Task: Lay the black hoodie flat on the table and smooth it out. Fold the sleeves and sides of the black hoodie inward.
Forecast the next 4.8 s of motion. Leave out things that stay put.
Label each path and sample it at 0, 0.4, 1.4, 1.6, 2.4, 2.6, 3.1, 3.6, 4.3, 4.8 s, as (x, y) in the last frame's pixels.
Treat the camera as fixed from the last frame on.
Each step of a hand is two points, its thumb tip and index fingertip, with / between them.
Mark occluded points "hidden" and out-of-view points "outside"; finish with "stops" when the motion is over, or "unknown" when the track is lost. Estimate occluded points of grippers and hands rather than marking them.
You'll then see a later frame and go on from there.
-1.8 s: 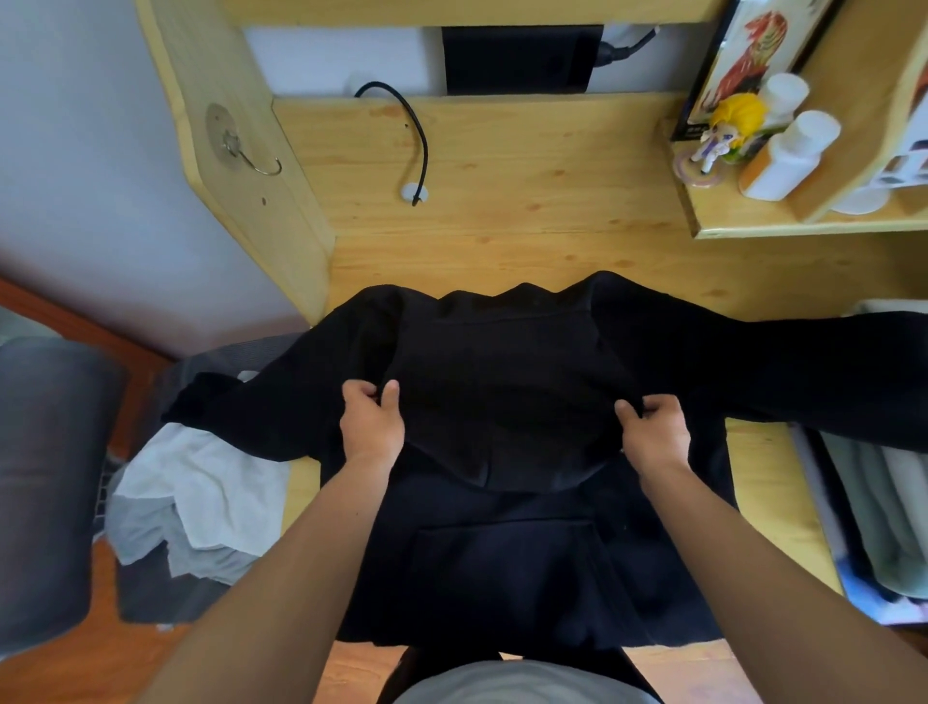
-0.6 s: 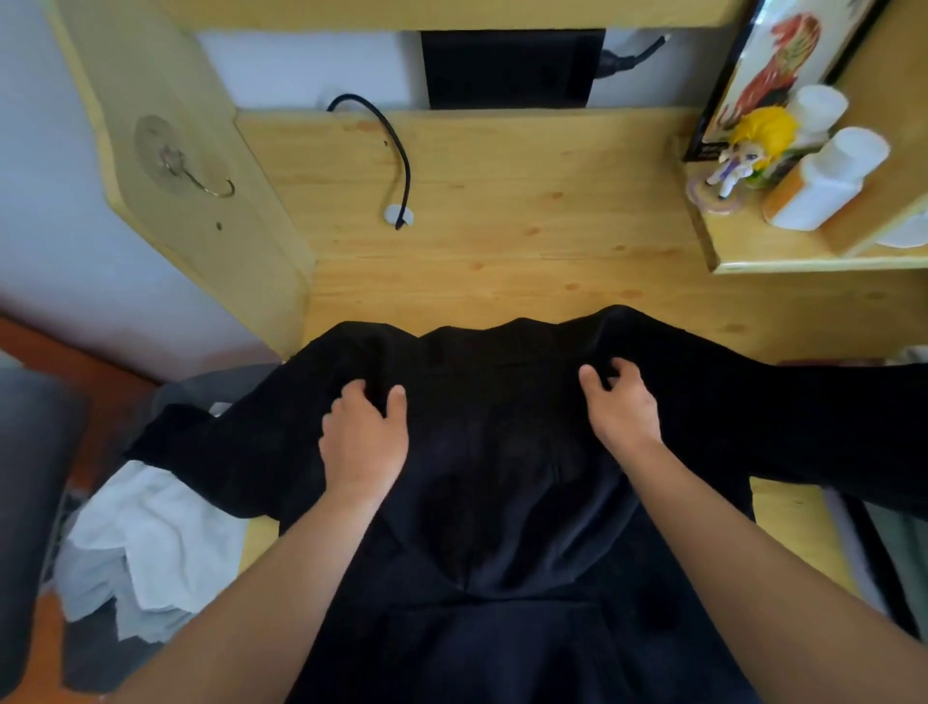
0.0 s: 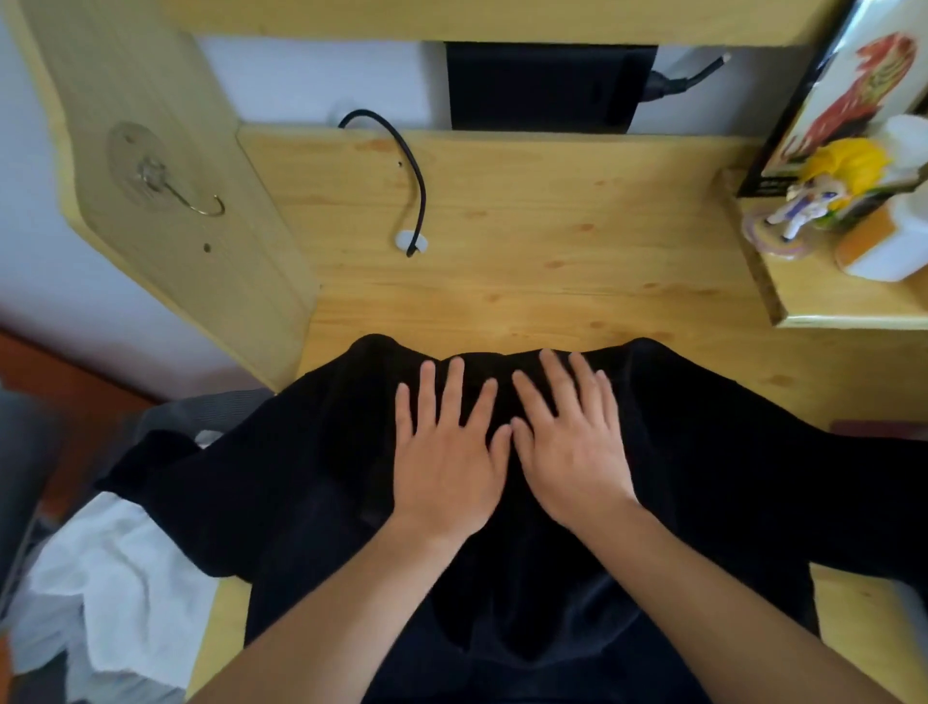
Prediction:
black hoodie: (519, 581) (518, 585) (520, 570) (494, 584) (410, 629) (412, 660) outside outside outside (324, 692)
left hand: (501, 424)/(483, 376) (461, 420)/(445, 377) (134, 493)/(161, 484) outside outside (13, 617)/(19, 634) outside outside outside outside
right hand: (524, 416)/(537, 366) (535, 414)/(555, 369) (360, 531)/(383, 459) (359, 533)/(385, 459) (274, 594)/(263, 515) (305, 647)/(275, 550) (243, 681)/(280, 570) (231, 661)/(266, 551) (218, 670)/(262, 561) (216, 623)/(280, 533)

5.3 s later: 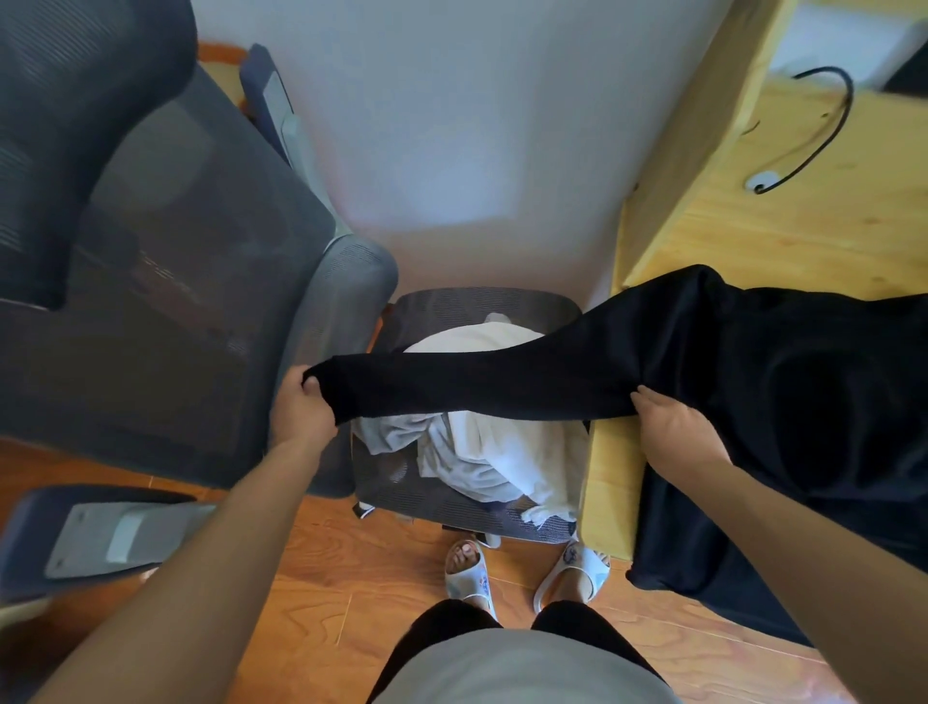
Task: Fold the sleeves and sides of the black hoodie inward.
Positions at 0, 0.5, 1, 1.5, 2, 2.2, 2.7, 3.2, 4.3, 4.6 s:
black hoodie: (812, 457) (818, 461) (808, 462) (802, 461) (804, 463) (809, 464) (802, 459) (863, 514) (861, 463) (850, 459)
left hand: (305, 378)/(317, 372) (328, 433)/(319, 421) (337, 455)/(321, 452) (350, 478)/(355, 472) (312, 376)/(318, 366) (332, 402)/(310, 374) (309, 403)/(301, 376) (437, 290)/(434, 244) (655, 404)/(655, 393) (659, 408)/(643, 357)
right hand: (656, 417)/(638, 383) (654, 456)/(638, 400) (641, 445)/(636, 402) (636, 458)/(636, 399) (634, 461)/(635, 399) (635, 460)/(637, 399) (620, 457)/(636, 399) (436, 340)/(462, 270) outside outside

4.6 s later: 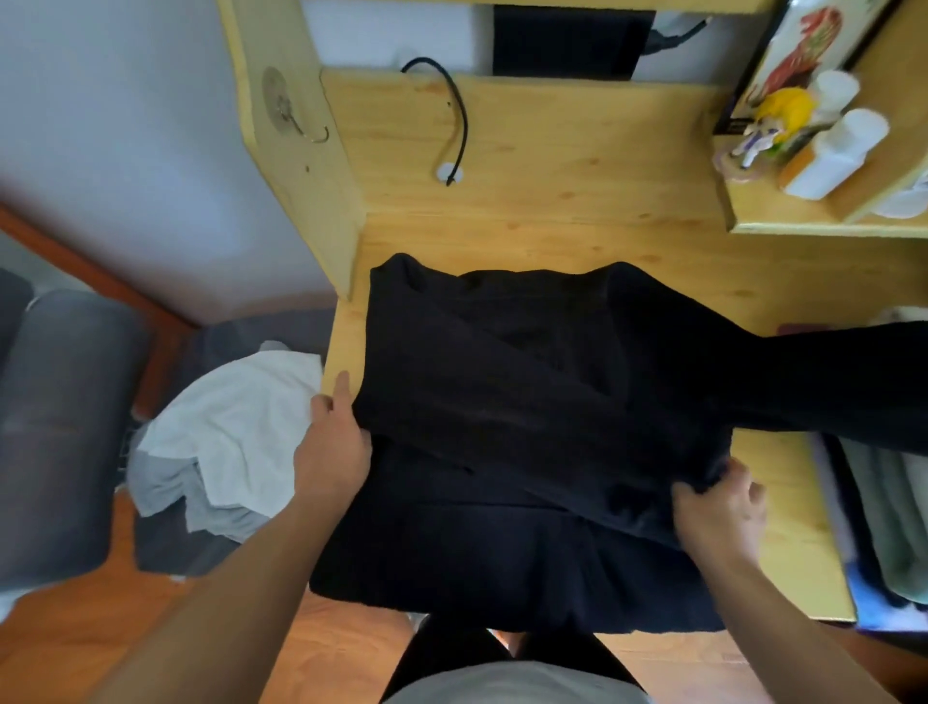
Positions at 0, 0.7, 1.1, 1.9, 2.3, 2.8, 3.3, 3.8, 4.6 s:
black hoodie: (529, 443) (491, 436) (487, 433) (547, 402) (532, 402) (543, 413) (539, 423) (550, 436) (570, 455)
left hand: (359, 425)/(337, 375) (335, 415)/(331, 418) (322, 402)/(318, 390) (379, 342)/(370, 358) (379, 331)/(381, 342) (369, 329)/(378, 336) (358, 360)/(354, 372) (357, 560)/(377, 573) (378, 652)/(388, 643)
right hand: (677, 492)/(709, 473) (382, 248)/(389, 253) (361, 269)/(353, 260) (516, 298)/(534, 262) (472, 447)/(478, 428) (582, 459)/(588, 467) (652, 508)/(682, 502) (717, 592)/(740, 605) (783, 594)/(774, 602)

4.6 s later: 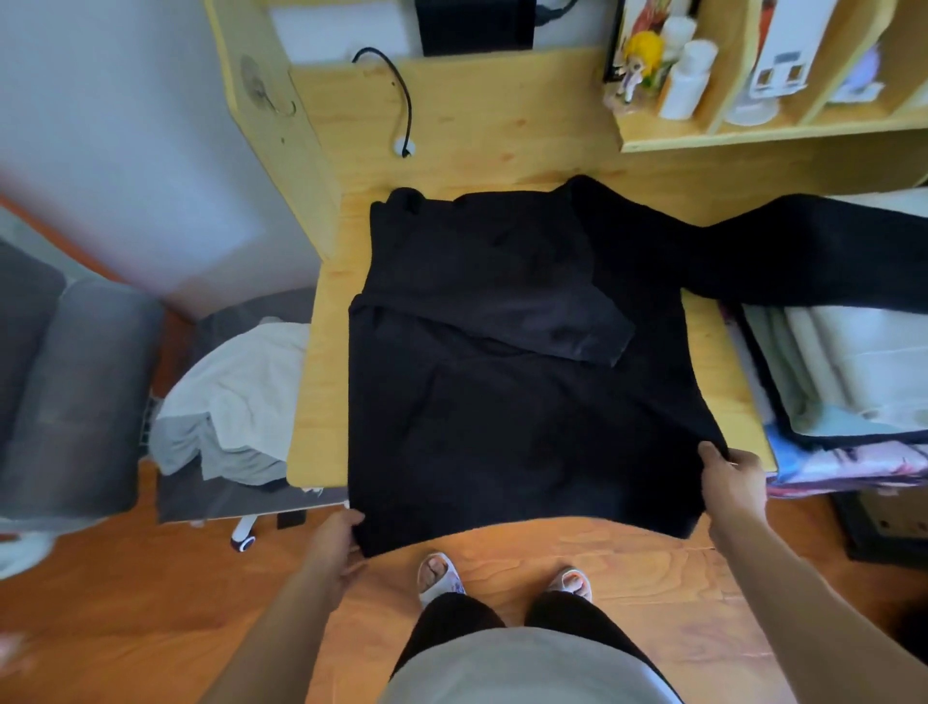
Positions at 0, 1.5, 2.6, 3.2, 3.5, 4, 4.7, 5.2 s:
black hoodie: (515, 348) (502, 357) (510, 351) (506, 338) (498, 332) (486, 328) (489, 338) (523, 327)
left hand: (364, 517)/(373, 515) (365, 377)/(382, 373) (347, 363)/(351, 378) (324, 355)/(320, 381) (359, 306)/(346, 315) (360, 332)/(337, 323) (504, 522)/(522, 470) (497, 520)/(506, 489)
right hand: (703, 443)/(703, 458) (610, 444)/(657, 430) (694, 415)/(719, 418) (434, 307)/(426, 275) (430, 297)/(429, 262) (440, 294)/(444, 266) (662, 436)/(647, 453) (673, 350)/(672, 355)

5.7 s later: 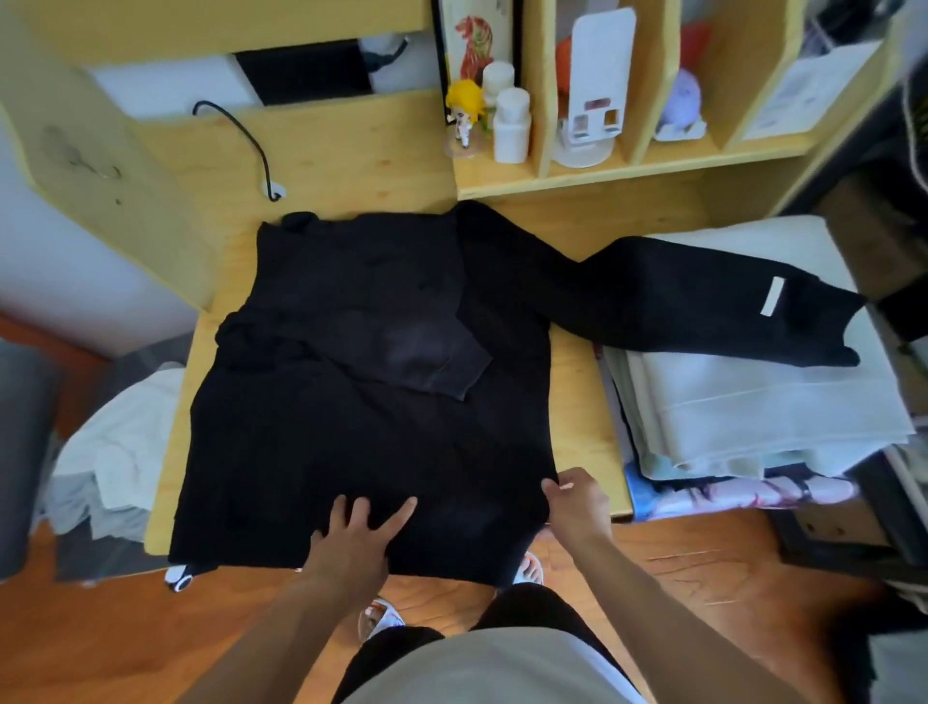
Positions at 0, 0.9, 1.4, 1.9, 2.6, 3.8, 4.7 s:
black hoodie: (384, 385) (376, 396) (345, 394) (352, 384) (408, 367) (372, 396) (363, 390)
left hand: (385, 549)/(410, 488) (373, 411)/(386, 398) (248, 402)/(249, 397) (256, 409)/(234, 385) (483, 225)/(481, 219) (347, 328)/(342, 298) (309, 323)/(299, 336)
right hand: (548, 481)/(551, 491) (679, 204)/(682, 187) (365, 433)/(370, 398) (501, 367)/(517, 320) (553, 350)/(551, 333) (440, 287)/(451, 261) (516, 330)/(527, 306)

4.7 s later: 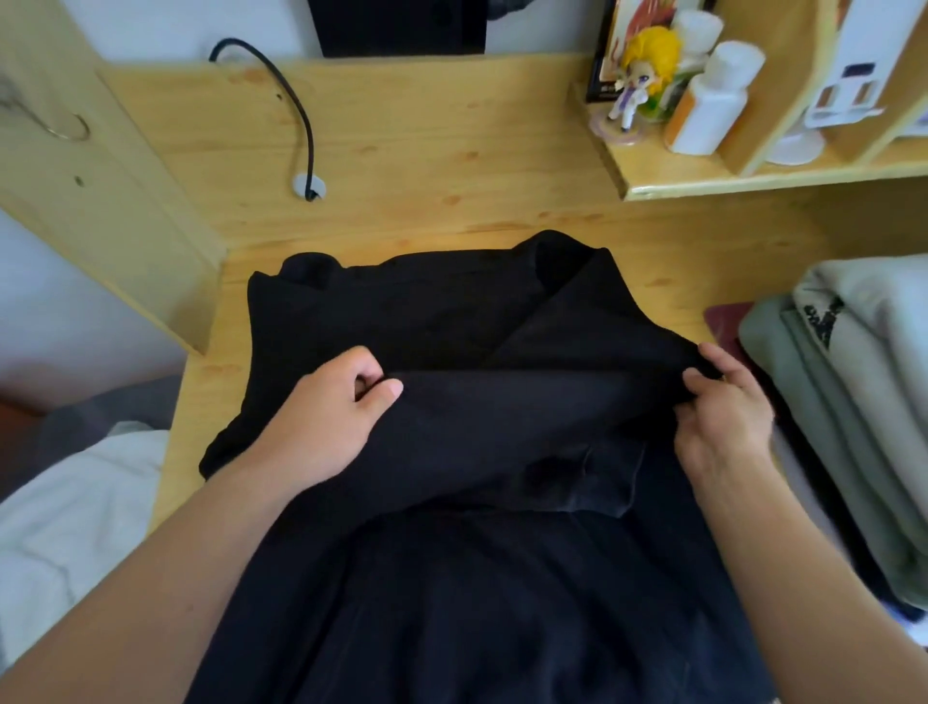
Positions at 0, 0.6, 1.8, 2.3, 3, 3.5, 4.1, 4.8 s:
black hoodie: (471, 479) (486, 478) (468, 505) (466, 491) (458, 511) (483, 495) (505, 476) (490, 494)
left hand: (396, 378)/(379, 399) (390, 369)/(418, 385) (455, 465)/(441, 403) (351, 517)/(318, 464) (392, 399)/(372, 331) (465, 554)/(458, 486) (356, 619)/(341, 535) outside/(340, 648)
right hand: (679, 384)/(693, 351) (607, 456)/(608, 458) (487, 371)/(506, 319) (499, 449)/(518, 389) (496, 616)/(556, 555) (610, 556)/(624, 489) (613, 540)/(627, 466) (644, 692)/(573, 622)

